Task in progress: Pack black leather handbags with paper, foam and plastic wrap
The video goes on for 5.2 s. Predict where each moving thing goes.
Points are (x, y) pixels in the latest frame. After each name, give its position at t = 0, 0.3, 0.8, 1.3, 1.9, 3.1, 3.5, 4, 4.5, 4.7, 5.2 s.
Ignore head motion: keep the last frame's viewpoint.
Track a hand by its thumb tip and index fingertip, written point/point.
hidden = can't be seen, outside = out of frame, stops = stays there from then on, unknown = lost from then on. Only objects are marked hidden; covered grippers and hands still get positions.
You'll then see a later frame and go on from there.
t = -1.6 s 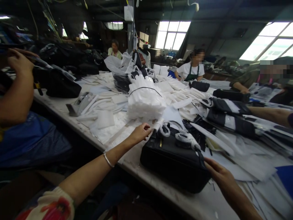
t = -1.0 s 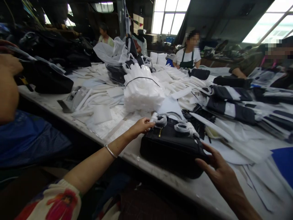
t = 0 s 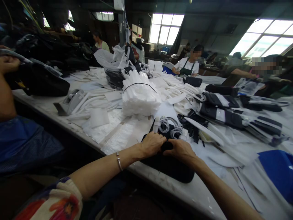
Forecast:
black leather handbag: (169, 153) (167, 155) (162, 156) (163, 156) (169, 159) (167, 156) (168, 158) (167, 155) (168, 155) (170, 154) (175, 154)
curved white foam strip: (202, 130) (202, 130) (202, 130) (202, 130) (202, 130) (202, 130) (202, 130) (199, 125) (217, 141) (219, 165) (215, 174)
left hand: (160, 150)/(165, 142) (147, 152)/(143, 138) (144, 146)/(147, 151) (155, 137)/(153, 141) (154, 135)/(154, 137) (175, 153)/(170, 150) (174, 151)/(169, 149) (175, 152)/(170, 150) (177, 151)/(175, 150) (185, 154)/(184, 153) (189, 154)/(182, 156)
right hand: (167, 153)/(169, 146) (168, 158)/(174, 155) (171, 158)/(174, 154) (171, 156)/(173, 151) (192, 152)/(195, 153) (189, 151)/(187, 149) (191, 155)/(187, 148) (200, 127)/(202, 122) (223, 140)/(218, 137) (230, 166)/(220, 164) (230, 184)/(221, 178)

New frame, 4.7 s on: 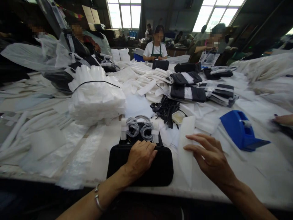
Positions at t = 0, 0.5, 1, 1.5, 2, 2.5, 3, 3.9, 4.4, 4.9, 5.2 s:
black leather handbag: (141, 156) (145, 155) (148, 154) (148, 155) (147, 153) (142, 156) (141, 157) (142, 159) (133, 164) (120, 172) (136, 167)
curved white foam strip: (186, 150) (186, 156) (181, 153) (168, 148) (164, 150) (163, 140) (164, 140) hidden hidden hidden hidden
curved white foam strip: (194, 135) (194, 135) (194, 135) (194, 135) (194, 135) (194, 135) (194, 135) (164, 146) (137, 157) (132, 164) (119, 148)
left hand: (155, 150)/(155, 148) (158, 149)/(154, 152) (156, 149)/(153, 152) (155, 150)/(153, 153) (157, 149)/(156, 150) (159, 150)/(159, 146) (158, 149)/(160, 143) (158, 152)/(161, 147) unknown
right hand: (194, 148)/(186, 149) (198, 162)/(191, 159) (187, 158)/(185, 153) (171, 147)/(170, 145) (162, 153)/(162, 152) (160, 148)/(162, 149) (165, 161)/(166, 161) unknown

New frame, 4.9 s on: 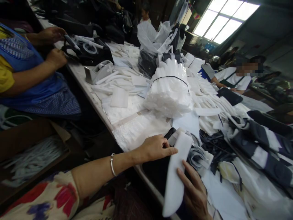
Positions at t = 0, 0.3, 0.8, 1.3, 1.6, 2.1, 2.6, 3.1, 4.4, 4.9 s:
black leather handbag: (167, 171) (174, 177) (173, 167) (175, 168) (176, 167) (175, 170) (177, 171) (179, 171) hidden hidden
curved white foam strip: (177, 174) (176, 152) (157, 138) (158, 139) (160, 140) (158, 142) (154, 145) (158, 140) (164, 132) (164, 132)
left hand: (177, 151)/(167, 150) (176, 144)/(170, 142) (162, 130)/(160, 130) (165, 139)/(166, 138) (165, 144)/(163, 145) (163, 145)/(162, 140) (166, 136)/(161, 141) (168, 135)/(162, 135) unknown
right hand: (185, 182)/(179, 171) (181, 178)/(183, 167) (181, 176)/(179, 165) (182, 175)/(187, 161) (184, 176)/(188, 163) (181, 173)/(183, 161) (186, 177)/(188, 166) (181, 173)/(184, 162) (218, 134)/(213, 133) (205, 124)/(205, 123)

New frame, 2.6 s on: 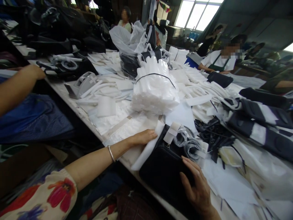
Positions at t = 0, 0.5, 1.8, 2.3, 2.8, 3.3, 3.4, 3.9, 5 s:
black leather handbag: (173, 170) (175, 170) hidden hidden (173, 150) (177, 171) (179, 172) (189, 172) (182, 168)
curved white foam strip: (148, 147) (152, 140) (158, 131) stops
rectangular white foam sheet: hidden hidden hidden (205, 109) (233, 87) outside outside hidden hidden
left hand: (158, 135)/(155, 141) (161, 133)/(156, 135) unknown
right hand: (183, 174)/(183, 162) (178, 171)/(178, 158) (210, 122)/(206, 122) (199, 114)/(199, 113) (265, 89)/(265, 90) outside outside unknown

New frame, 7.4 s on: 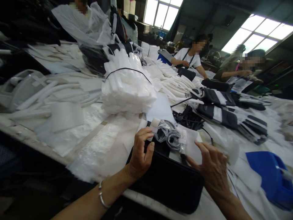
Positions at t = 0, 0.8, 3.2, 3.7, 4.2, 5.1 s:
black leather handbag: (165, 171) (160, 155) (159, 163) (159, 164) (157, 159) (162, 164)
rectangular white foam sheet: (190, 147) (193, 143) (177, 150) (165, 149) (162, 142) (166, 143)
left hand: (152, 145)/(155, 137) (153, 132)/(155, 139) unknown
right hand: (190, 154)/(195, 143) (179, 155)/(177, 151) (172, 145)/(173, 150) (169, 142)/(170, 145) (178, 140)/(177, 139) unknown

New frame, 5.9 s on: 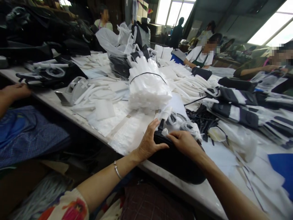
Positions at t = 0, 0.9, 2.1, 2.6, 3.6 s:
left hand: (170, 149)/(159, 122) (162, 143)/(163, 133) (162, 142)/(162, 133) (163, 142)/(163, 135) (163, 141)/(161, 133)
right hand: (170, 136)/(170, 143) (167, 149)/(166, 130) (198, 143)/(199, 146) (192, 143)/(204, 153) (202, 158)/(203, 161)

